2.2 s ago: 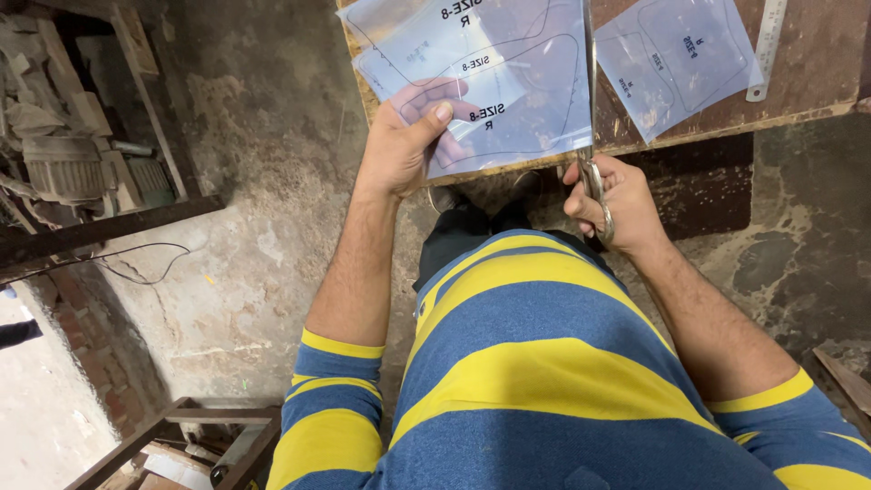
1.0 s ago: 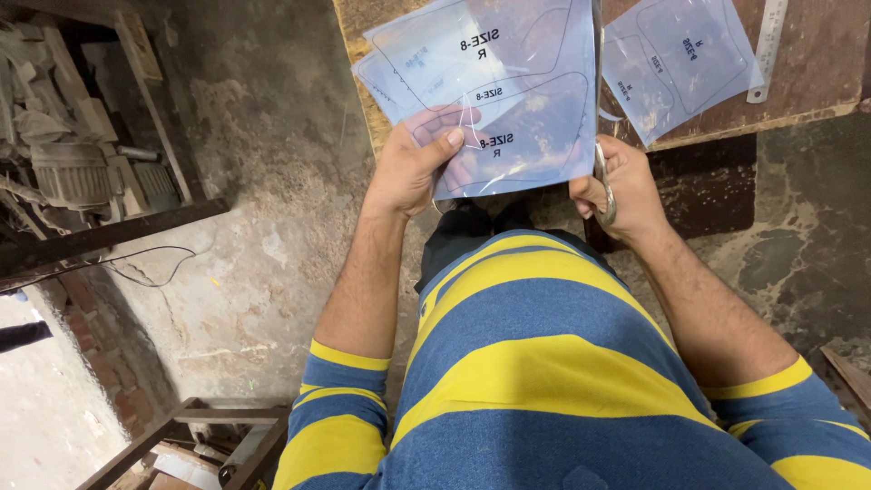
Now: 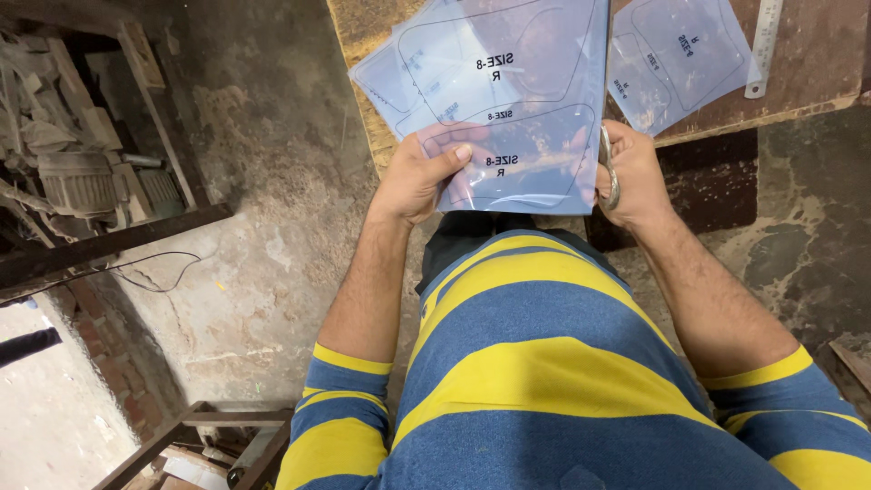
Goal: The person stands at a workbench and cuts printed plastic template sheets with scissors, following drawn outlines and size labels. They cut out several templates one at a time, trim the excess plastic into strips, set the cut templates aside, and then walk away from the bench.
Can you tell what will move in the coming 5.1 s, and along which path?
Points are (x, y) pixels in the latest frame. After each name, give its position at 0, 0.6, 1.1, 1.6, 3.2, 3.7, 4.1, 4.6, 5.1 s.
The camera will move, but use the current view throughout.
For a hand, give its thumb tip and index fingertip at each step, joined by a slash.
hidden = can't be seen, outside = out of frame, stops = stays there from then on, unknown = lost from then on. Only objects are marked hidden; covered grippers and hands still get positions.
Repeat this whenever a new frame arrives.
large metal scissors: (604, 109) (676, 49) (674, 28) (716, 52) (812, 93) (755, 93) (711, 93) (658, 93) (610, 121)
SIZE-8 plastic template sheet: (504, 106) (528, 144) (522, 123) (533, 104) (653, 95) (674, 75) (671, 72) stops
SIZE-10 plastic template sheet: (425, 76) (425, 76) (425, 76) (425, 76) (425, 76) (425, 76) (425, 76) (421, 97) (431, 95)
left hand: (469, 151)/(481, 133) (475, 175)/(493, 162) (406, 95)/(473, 102) (480, 137)/(490, 100) (579, 113)/(569, 96) (643, 150)/(634, 166) (566, 169)/(555, 178) (403, 151)/(392, 167) (401, 143)/(392, 131)
right hand: (567, 157)/(570, 141) (654, 86)/(635, 69) (619, 69)/(643, 36) (628, 97)/(671, 77) (738, 108)/(775, 96) unknown

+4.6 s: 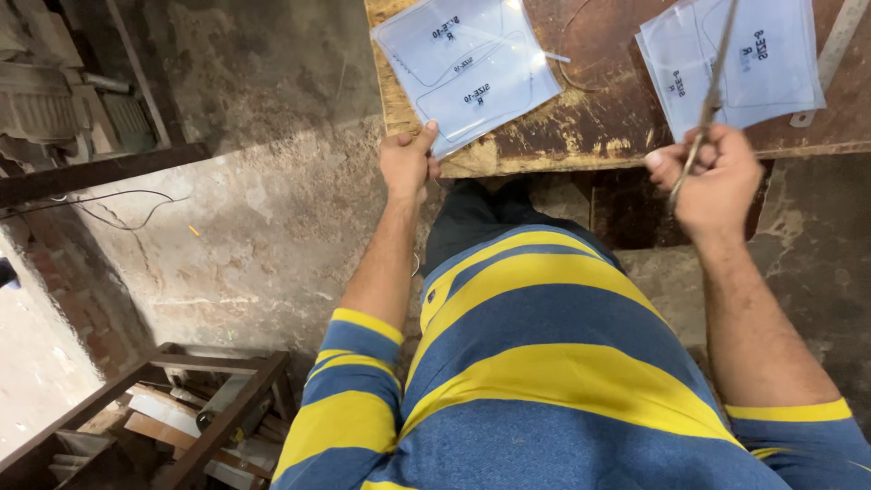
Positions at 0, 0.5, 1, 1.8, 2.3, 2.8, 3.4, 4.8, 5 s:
large metal scissors: (713, 95) (657, 118) (602, 129) (598, 136) (615, 111) (633, 78) (642, 79) (576, 158) (577, 158)
SIZE-10 plastic template sheet: (463, 65) (472, 62) (472, 60) (462, 57) (470, 66) (505, 87) (518, 65) (469, 42) (468, 41)
left hand: (433, 120)/(418, 136) (432, 111)/(421, 96) (446, 107)/(435, 113) (421, 111)/(412, 114) (407, 119)/(401, 117) (423, 164)/(451, 116) (519, 135)/(524, 112) (489, 82)/(474, 45) (487, 78)/(474, 42)
right hand: (658, 151)/(689, 137) (613, 170)/(637, 155) (572, 177)/(590, 162) (565, 177)/(582, 168) (592, 145)/(587, 151) (579, 134)/(596, 104) (594, 120)/(615, 103) (558, 216)/(559, 198) (575, 222)/(561, 196)

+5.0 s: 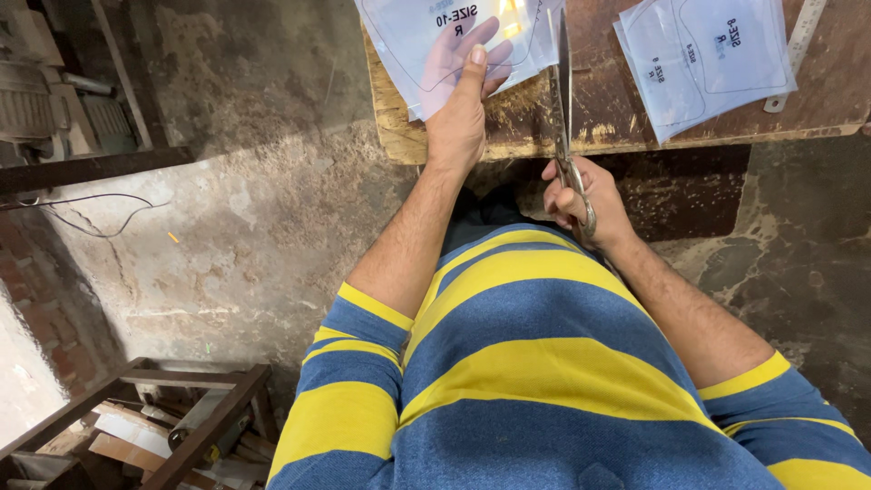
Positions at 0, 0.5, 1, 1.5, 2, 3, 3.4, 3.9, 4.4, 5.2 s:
large metal scissors: (563, 133) (565, 134) (560, 140) (566, 131) (569, 118) (583, 111) (584, 106) (595, 94) (603, 90) (629, 73)
SIZE-10 plastic template sheet: (456, 19) (459, 18) (459, 21) (467, 18) (476, 17) (495, 20) (499, 24) (507, 34) (514, 41) (528, 61)
left hand: (474, 53)/(461, 20) (474, 50)/(459, 18) (477, 56)/(460, 23) (482, 59)/(468, 26) (489, 69)/(475, 36) (508, 88)/(497, 55) (509, 100)/(502, 69) (514, 112)/(507, 82) (518, 122)/(513, 91) (523, 139)/(517, 111)
right hand: (563, 195)/(547, 176) (555, 193)/(549, 179) (536, 196)/(544, 187) (541, 186)/(547, 177) (545, 180)/(548, 170) (552, 164)/(557, 158) (553, 157)/(557, 154) (560, 148)/(559, 145) (574, 139)/(567, 136) (622, 120)/(594, 122)

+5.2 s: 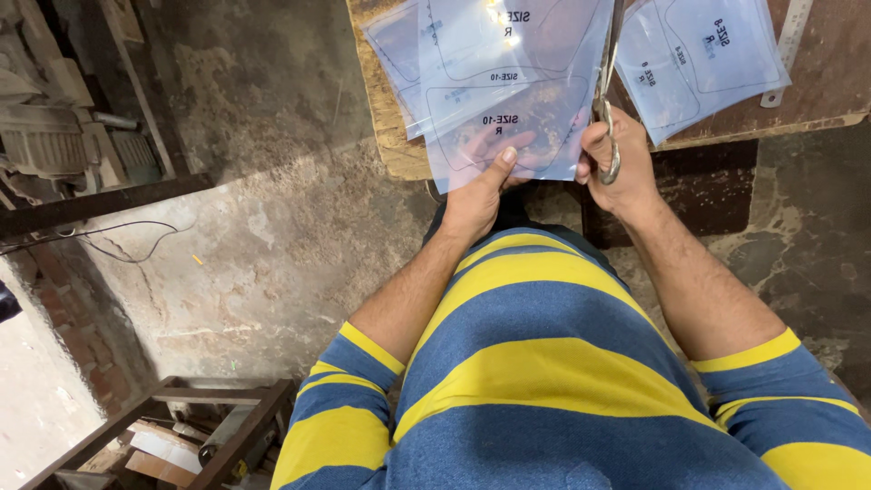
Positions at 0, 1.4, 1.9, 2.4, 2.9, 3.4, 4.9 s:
large metal scissors: (604, 82) (664, 42) (687, 58) (693, 71) (714, 30) hidden (555, 155)
SIZE-10 plastic template sheet: (509, 75) (510, 103) (530, 74) (534, 72) (544, 104) (512, 35) (440, 55)
left hand: (510, 151)/(504, 123) (463, 168)/(476, 147) (444, 114)/(453, 87) (426, 110)/(475, 99) (479, 79)/(466, 44) (465, 84)/(471, 76) (477, 91)/(456, 54)
right hand: (599, 128)/(577, 130) (612, 87)/(634, 58) (614, 95)/(648, 74) (615, 112)/(652, 90) (658, 55)/(671, 26) unknown

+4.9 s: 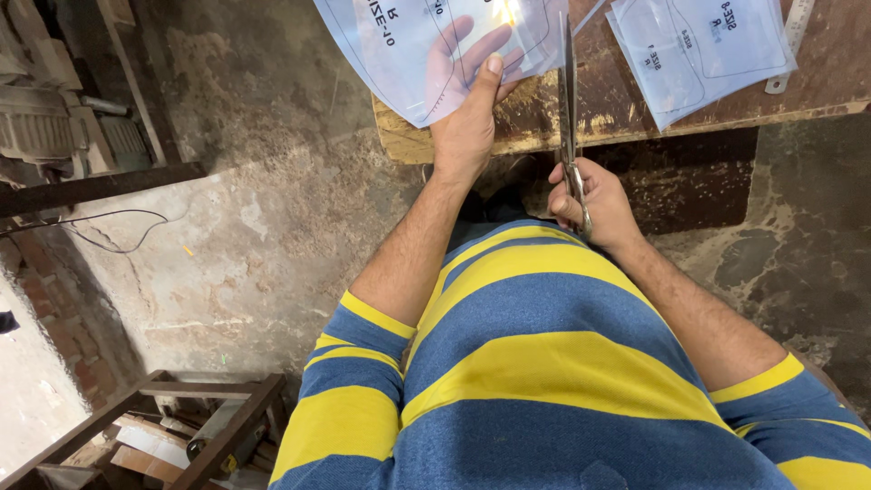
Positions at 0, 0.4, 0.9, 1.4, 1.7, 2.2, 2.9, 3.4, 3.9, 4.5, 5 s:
large metal scissors: (569, 136) (569, 137) (569, 136) (575, 122) (575, 114) (585, 99) (595, 85) (607, 73) (605, 63) (615, 67) (759, 169)
SIZE-10 plastic template sheet: (452, 24) (453, 25) (453, 23) (460, 25) (461, 22) (469, 19) (481, 26) (489, 33) (488, 48) (469, 37) (676, 43)
left hand: (491, 64)/(468, 25) (493, 64)/(467, 25) (495, 65)/(468, 25) (504, 75)/(476, 30) (506, 75)/(479, 30) (516, 78)/(492, 28) (528, 90)/(506, 39) (535, 100)/(517, 50) (532, 116)/(515, 67) (506, 107)/(490, 67) (643, 90)/(657, 71)
right hand: (549, 198)/(551, 178) (549, 198)/(554, 181) (549, 197)/(555, 179) (552, 187)/(558, 169) (555, 180)/(557, 162) (557, 163)/(562, 151) (575, 148)/(568, 138) (591, 132)/(571, 123) (579, 111)/(567, 110) (588, 131)/(588, 123) (693, 206)/(703, 193)

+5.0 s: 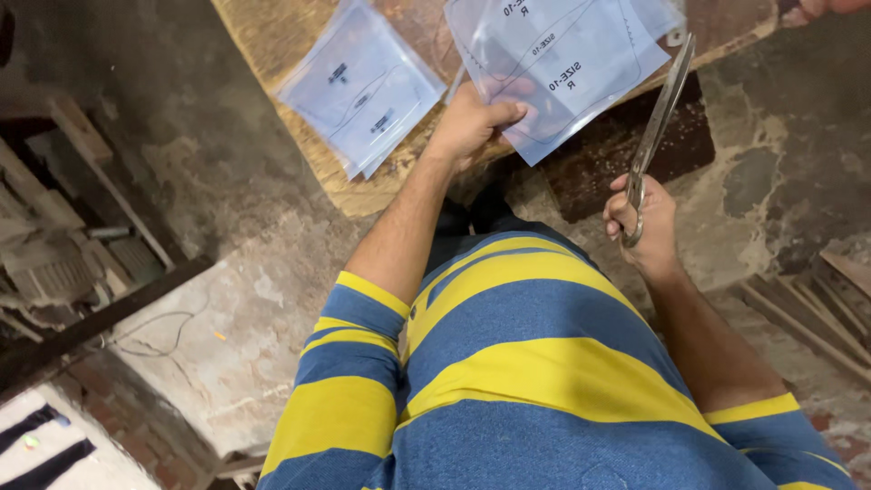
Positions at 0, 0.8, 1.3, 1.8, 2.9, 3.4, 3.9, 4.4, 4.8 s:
large metal scissors: (651, 143) (660, 175) (597, 147) (487, 127) (478, 66) (488, 70) (491, 71) (512, 137) (502, 168)
SIZE-10 plastic template sheet: (551, 48) (569, 34) (581, 25) stops
SIZE-9 plastic template sheet: (361, 95) (361, 95) (361, 95) (366, 101) (416, 123) (421, 124) (400, 120) (360, 106) (346, 107)
right hand: (606, 191)/(613, 176) (615, 219)/(619, 206) (566, 202)/(574, 183) (483, 188)/(490, 168) (459, 134)/(462, 102) (472, 128)/(474, 97) (479, 115)/(476, 102) (517, 194)/(514, 178) (518, 223)/(512, 202)

